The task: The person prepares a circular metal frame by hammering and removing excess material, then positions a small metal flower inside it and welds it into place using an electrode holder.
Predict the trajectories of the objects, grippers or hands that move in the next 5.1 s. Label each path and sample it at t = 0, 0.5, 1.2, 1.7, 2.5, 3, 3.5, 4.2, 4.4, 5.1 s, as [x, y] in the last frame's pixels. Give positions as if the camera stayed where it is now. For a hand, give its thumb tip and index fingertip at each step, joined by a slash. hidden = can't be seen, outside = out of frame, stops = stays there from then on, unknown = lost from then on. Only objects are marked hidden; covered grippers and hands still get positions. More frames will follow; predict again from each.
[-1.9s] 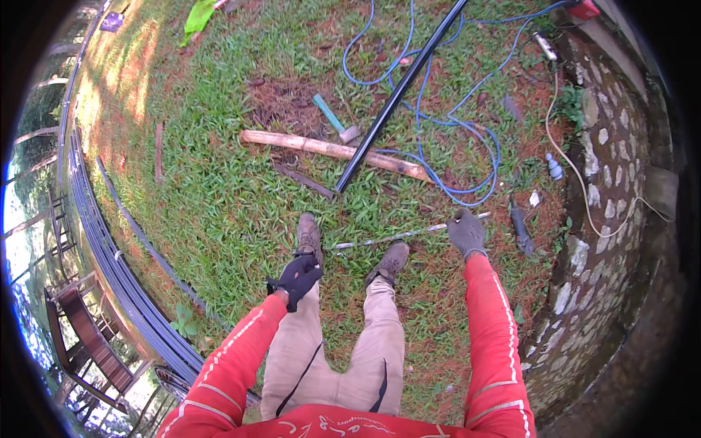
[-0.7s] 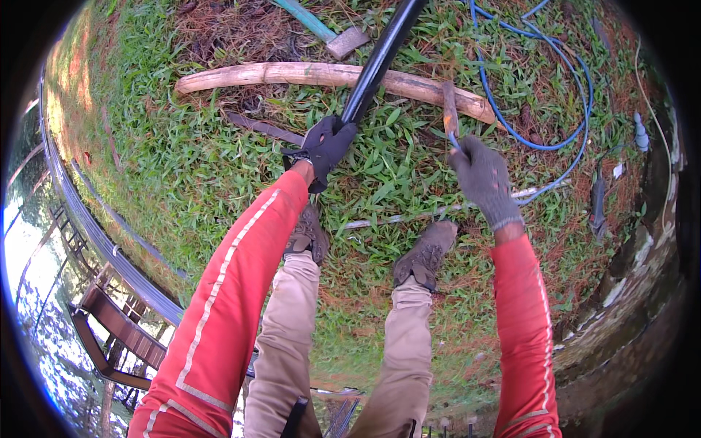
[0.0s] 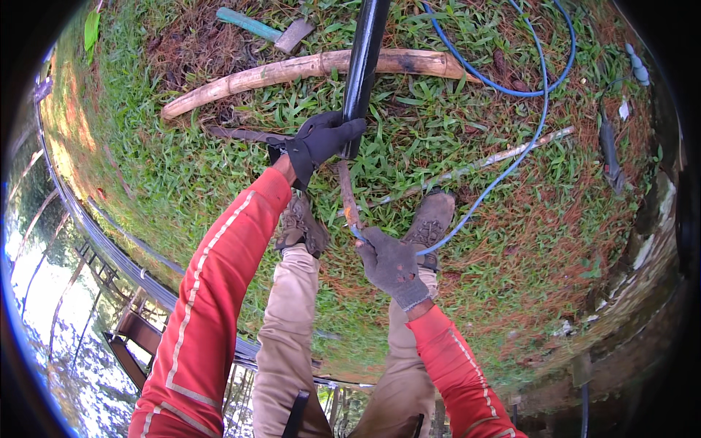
curved black metal pipe: [365, 60] [361, 68] [375, 76] [378, 62] hidden hidden hidden hidden hidden hidden
blue cable with rusty metal end: [354, 224] [350, 223] [359, 182] [381, 174] [398, 173] [398, 173] [398, 173] hidden hidden hidden
left hand: [362, 122]/[355, 127] [361, 123]/[356, 131] [374, 129]/[369, 135] [372, 143]/[365, 126] [226, 335]/[216, 304] [218, 372]/[226, 369] [157, 345]/[165, 340] [46, 263]/[49, 264] unknown
right hand: [361, 242]/[367, 238] [358, 239]/[363, 234] [356, 190]/[365, 184] [380, 188]/[397, 169] [468, 299]/[492, 277] [535, 402]/[569, 372] outside/[524, 431] unknown

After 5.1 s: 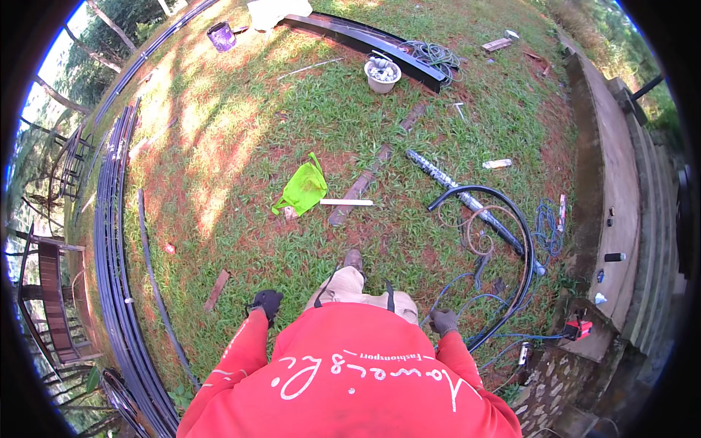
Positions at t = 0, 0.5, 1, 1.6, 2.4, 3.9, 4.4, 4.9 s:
left hand: [281, 299]/[280, 301] [341, 168]/[338, 173] [326, 168]/[326, 156] [317, 47]/[314, 52] [367, 24]/[366, 27] [390, 63]/[392, 63] [390, 66]/[392, 65] [391, 68]/[395, 69]
right hand: [432, 312]/[436, 313] [457, 229]/[458, 233] [483, 116]/[485, 120] [428, 114]/[430, 120] [417, 59]/[422, 66] [397, 61]/[399, 63] [400, 72]/[400, 69] [406, 66]/[408, 66]

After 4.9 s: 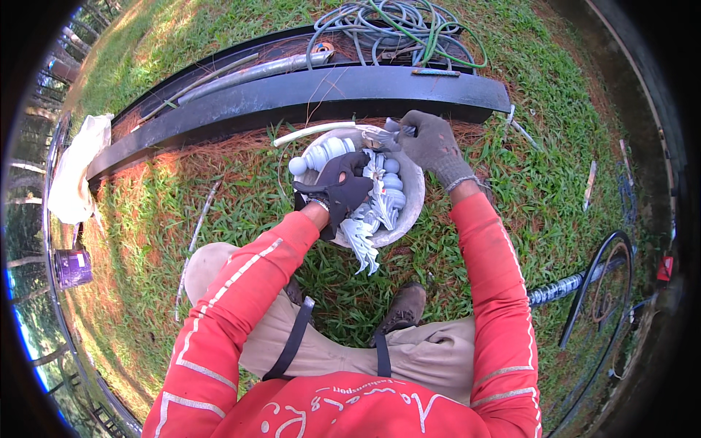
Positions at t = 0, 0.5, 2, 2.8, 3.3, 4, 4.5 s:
small silver metal flowers: [392, 132] [378, 159] [380, 94] [552, 182] [525, 309] hidden hidden
long silver metal leaves with green label: [361, 235] [362, 237] [353, 223] stops
left hand: [370, 181]/[371, 162] [373, 184]/[369, 160] [351, 90]/[372, 89] [355, 106]/[360, 100] [382, 134]/[386, 118] [437, 171]/[452, 152] [332, 118]/[326, 108]
right hand: [404, 132]/[406, 126] [384, 154]/[379, 145] [379, 123]/[376, 104] [532, 179]/[532, 173] [527, 313]/[524, 310] [612, 271]/[608, 268] [410, 160]/[407, 143]

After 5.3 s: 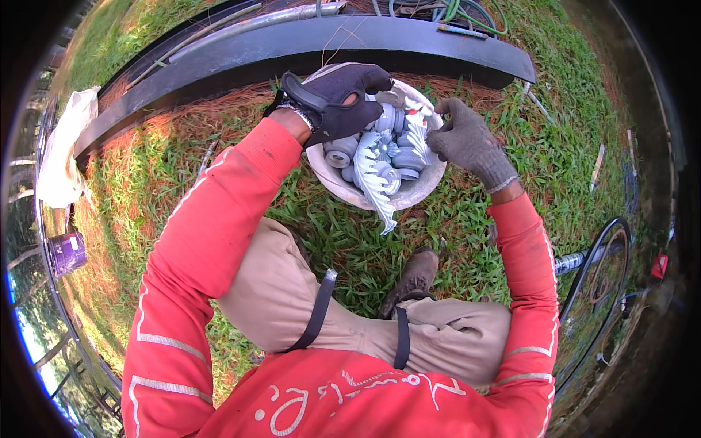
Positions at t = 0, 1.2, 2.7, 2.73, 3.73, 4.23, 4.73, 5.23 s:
short silver metal leaf: [414, 140] [438, 88] [360, 40] [359, 40] [372, 46] [378, 50] [351, 33] [346, 29]
long silver metal leaves with green label: [373, 181] [373, 181] [373, 181] [373, 181] [409, 122] [405, 111] [388, 84] [384, 85]
left hand: [379, 110]/[389, 82] [418, 107]/[420, 92] [363, 42]/[369, 51] [363, 42]/[368, 51] [396, 72]/[394, 66] [406, 95]/[412, 82] [391, 63]/[392, 55] [387, 57]/[384, 51]
right hand: [431, 137]/[440, 116] [461, 84]/[453, 90] [413, 162]/[389, 120] [407, 172]/[378, 137] [437, 79]/[431, 74] [434, 71]/[433, 63] [384, 144]/[389, 91] [394, 138]/[393, 87]

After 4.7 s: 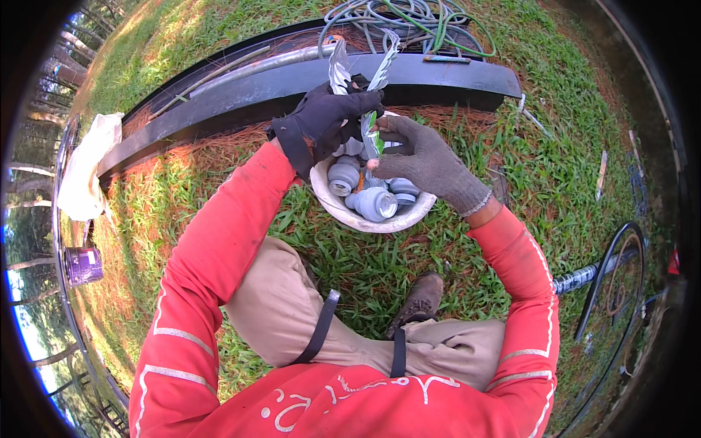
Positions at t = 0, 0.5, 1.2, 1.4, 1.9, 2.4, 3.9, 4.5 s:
short silver metal leaf: [338, 72] [334, 70] [329, 68] [326, 67] [325, 67] [334, 66] [335, 75] [353, 82]
long silver metal leaves with green label: [371, 115] [368, 116] [371, 114] [375, 113] [374, 114] [378, 106] [547, 149] [559, 284]
left hand: [372, 96]/[374, 89] [368, 91]/[367, 86] [363, 87]/[359, 85] [359, 94]/[358, 85] [358, 95]/[363, 80] [367, 116]/[376, 89] [328, 57]/[360, 71] [359, 77]/[366, 74]
right hand: [370, 168]/[377, 122] [379, 161]/[379, 117] [387, 155]/[394, 117] [387, 153]/[392, 118] [390, 142]/[385, 133] [384, 160]/[383, 128] [528, 169]/[540, 156] [556, 282]/[552, 278]

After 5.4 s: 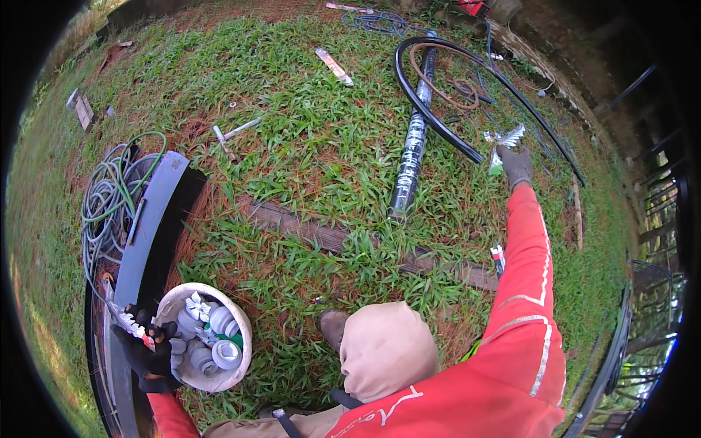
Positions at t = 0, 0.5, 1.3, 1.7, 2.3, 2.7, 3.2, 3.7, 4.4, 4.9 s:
short silver metal leaf: [129, 322] [125, 311] [119, 314] [115, 317] [115, 325] [110, 337] [114, 335] [113, 335] [118, 327] [122, 326]
long silver metal leaves with green label: [504, 148] [480, 171] stops
gray ribbed metal finial: [225, 353] [225, 353] [225, 353] [225, 353] [225, 353] [225, 353] [224, 351] [175, 282] [230, 347] [230, 347]
left hand: [117, 320]/[132, 302] [144, 329]/[122, 312] [125, 322]/[133, 325] [117, 322]/[129, 319] [123, 330]/[133, 330] [119, 336]/[125, 335] [123, 332]/[128, 331] [120, 333]/[127, 331] [129, 328]/[134, 327] [131, 327]/[134, 325]
right hand: [503, 147]/[518, 152] [359, 139]/[371, 112] [183, 287]/[179, 276] [175, 263]/[170, 251] [177, 290]/[160, 257] [205, 321]/[184, 301] [234, 345]/[205, 345] [179, 302]/[162, 272] [224, 326]/[190, 306] [200, 329]/[177, 314]

